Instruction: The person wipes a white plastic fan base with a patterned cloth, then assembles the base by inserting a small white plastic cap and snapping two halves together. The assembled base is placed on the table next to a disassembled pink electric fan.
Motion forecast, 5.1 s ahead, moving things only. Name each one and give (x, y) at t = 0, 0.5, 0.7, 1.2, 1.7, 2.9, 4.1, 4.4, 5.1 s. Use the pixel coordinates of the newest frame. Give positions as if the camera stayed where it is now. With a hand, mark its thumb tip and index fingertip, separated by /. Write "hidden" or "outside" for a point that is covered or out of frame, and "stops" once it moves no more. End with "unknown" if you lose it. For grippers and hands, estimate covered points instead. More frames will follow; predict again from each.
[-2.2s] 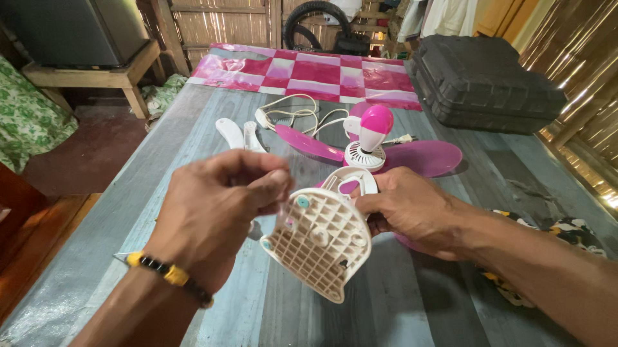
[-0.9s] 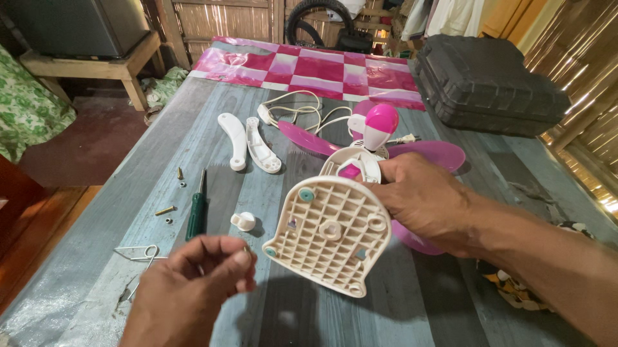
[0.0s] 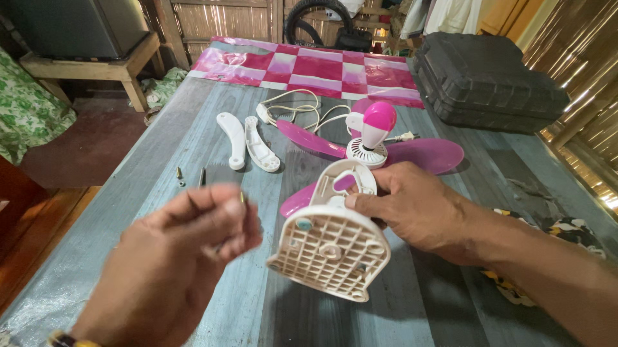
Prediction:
white plastic fan clamp base: (333, 239) (338, 244) (333, 243) (329, 242) (335, 239) (343, 234) (353, 224) (357, 232) (354, 233)
small white plastic joint cap: (243, 223) (243, 223) (243, 223) (243, 223) (220, 171) (283, 193) (300, 145) (308, 149) (313, 150)
small metal screw: (241, 196) (252, 218) (257, 227) (268, 250) stops
left hand: (235, 215)/(243, 210) (243, 288)/(239, 282) (249, 277)/(250, 269) (247, 227)/(220, 206) (197, 178)/(240, 164) (271, 195)/(281, 175) (280, 145)/(298, 126) (288, 141)/(304, 138) (290, 131)/(304, 128)
right hand: (346, 202)/(330, 211) (346, 215)/(346, 233) (345, 217)/(342, 228) (345, 217)/(345, 217) (348, 217)/(345, 218) (352, 188)/(341, 204) (361, 195)/(355, 156) (359, 199)/(351, 158) (363, 204)/(356, 161)

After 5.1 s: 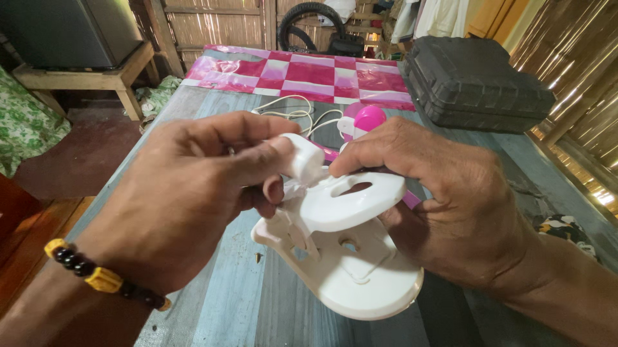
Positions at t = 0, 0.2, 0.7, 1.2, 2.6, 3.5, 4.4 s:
white plastic fan clamp base: (344, 239) (349, 239) (343, 258) (350, 254) (347, 225) (365, 237) (353, 266)
small white plastic joint cap: (301, 158) (250, 150) (276, 257) (299, 221) (259, 179) (323, 169) (308, 192)
left hand: (280, 139)/(295, 136) (220, 120)/(258, 129) (303, 211)/(319, 226) (290, 212)/(298, 220) (248, 152)/(262, 163) (324, 183)/(330, 154) (305, 203)/(314, 184)
right hand: (351, 211)/(345, 167) (359, 211)/(349, 165) (332, 227)/(322, 212) (334, 221)/(336, 200) (356, 225)/(346, 184) (361, 222)/(368, 172) (352, 225)/(351, 192)

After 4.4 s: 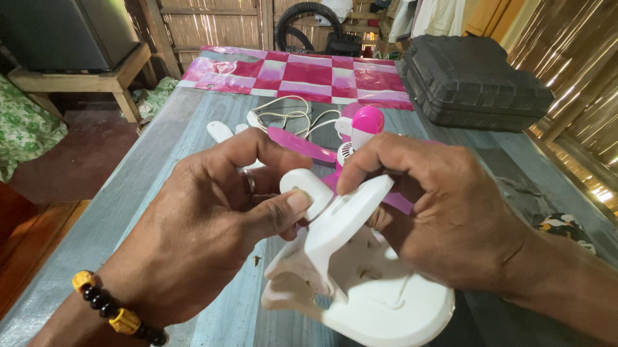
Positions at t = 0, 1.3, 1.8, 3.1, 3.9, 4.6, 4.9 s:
white plastic fan clamp base: (352, 265) (345, 254) (345, 258) (331, 213) (360, 236) (405, 238) (404, 242)
small white plastic joint cap: (306, 192) (305, 170) (309, 171) hidden (280, 167) (309, 186) (320, 196)
small white plastic disc: hidden hidden hidden hidden (284, 160) (321, 181) hidden
left hand: (303, 203)/(312, 184) (292, 175)/(309, 143) (299, 181)/(314, 149) (302, 160)/(323, 158) (262, 154)/(279, 167) (304, 175)/(311, 181) (319, 180)/(332, 188)
right hand: (351, 224)/(349, 192) (335, 223)/(347, 186) (337, 220)/(350, 185) (334, 186)/(331, 170) (361, 197)/(340, 180) (370, 192)/(323, 164) (366, 205)/(338, 191)

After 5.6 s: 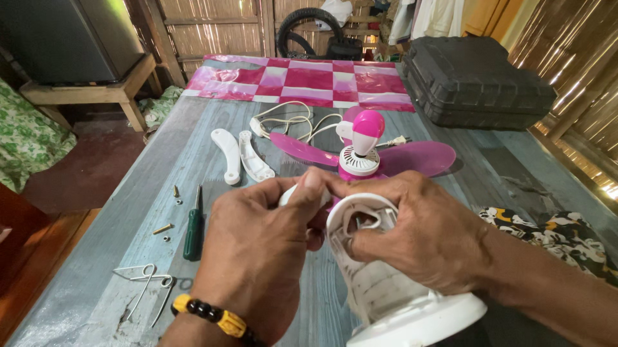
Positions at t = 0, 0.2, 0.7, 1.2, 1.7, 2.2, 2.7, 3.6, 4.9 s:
white plastic fan clamp base: (396, 280) (396, 266) (394, 221) (407, 226) (395, 229) (380, 242) (347, 248) (332, 281) (354, 274)
small white plastic joint cap: (297, 198) (293, 187) (314, 193) (312, 188) (311, 183) hidden hidden (310, 236) hidden
left hand: (317, 177)/(332, 201) (310, 170)/(323, 196) (308, 180)/(320, 185) (329, 180)/(358, 176) (318, 183)/(338, 179) (322, 199)/(324, 196) (321, 230)/(311, 214) (313, 265)/(313, 256) (309, 215)/(326, 246)
right hand: (349, 250)/(334, 233) (363, 224)/(327, 208) (370, 158)/(351, 161) (362, 155)/(344, 162) (358, 157)/(345, 160) (359, 182)/(344, 183) (326, 209)/(325, 200) (323, 272)/(317, 247) (344, 253)/(334, 235)

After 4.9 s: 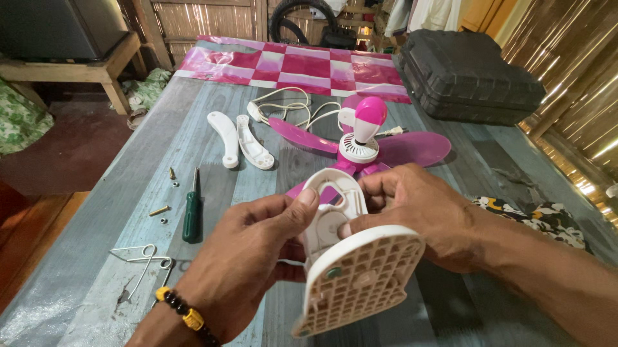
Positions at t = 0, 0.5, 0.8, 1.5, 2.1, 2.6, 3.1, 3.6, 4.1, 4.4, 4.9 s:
white plastic fan clamp base: (352, 253) (369, 247) (373, 249) (387, 260) (369, 261) (349, 266) (348, 261) (341, 271) (352, 278) stops
small white plastic joint cap: hidden hidden (305, 211) (304, 227) (284, 218) (279, 218) (290, 223) (283, 235) (296, 241) (311, 241) (313, 252)
small white plastic disc: hidden hidden hidden hidden (292, 208) (295, 206) (310, 216) (299, 220) (308, 233) (333, 235) (341, 239)
left hand: (310, 194)/(324, 226) (312, 211)/(319, 208) (315, 209)/(333, 204) (313, 221)/(337, 210) (262, 203)/(296, 197) (276, 196)/(287, 208) (296, 196)/(295, 223) (277, 206)/(289, 221) (295, 219)/(298, 235) (322, 222)/(324, 239) (332, 241)/(337, 245)
right hand: (344, 232)/(332, 216) (360, 221)/(335, 211) (360, 221)/(340, 196) (357, 222)/(340, 199) (363, 223)/(361, 208) (341, 233)/(342, 219) (344, 236)/(348, 219) (355, 268)/(368, 246) (391, 256)/(377, 236) (350, 238)/(342, 228) (341, 246)/(331, 236)

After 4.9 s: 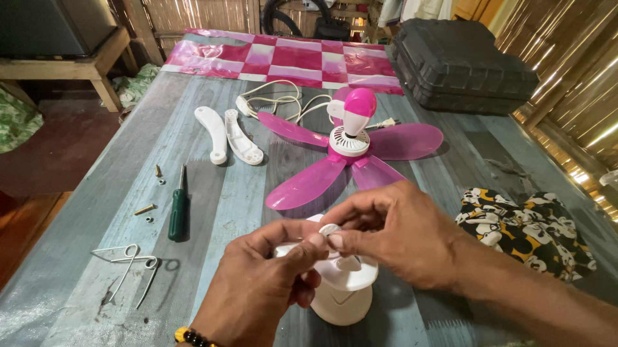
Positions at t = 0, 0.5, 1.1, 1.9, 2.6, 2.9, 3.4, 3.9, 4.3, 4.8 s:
small white plastic joint cap: (301, 247) (296, 243) (296, 242) (297, 242) (289, 254) (288, 244) (300, 240) (320, 236) (326, 235) (322, 231)
small white plastic disc: (329, 232) (335, 238) (341, 244) (337, 253) (331, 252) (332, 254) (334, 251) hidden hidden hidden
left hand: (320, 235)/(326, 239) (318, 243)/(315, 237) (326, 252)/(331, 247) (318, 246)/(327, 242) (313, 262)/(307, 241) (295, 243)/(304, 230) (305, 246)/(313, 228) (313, 246)/(325, 223) (313, 245)/(339, 214) (319, 248)/(332, 212)
right hand: (329, 240)/(319, 230) (340, 240)/(343, 221) (339, 242)/(343, 244) (345, 243)/(347, 239) (335, 239)/(343, 241) (335, 240)/(344, 242) (336, 237)/(343, 242) (339, 240)/(344, 242) (342, 242)/(342, 242) (344, 240)/(343, 239)

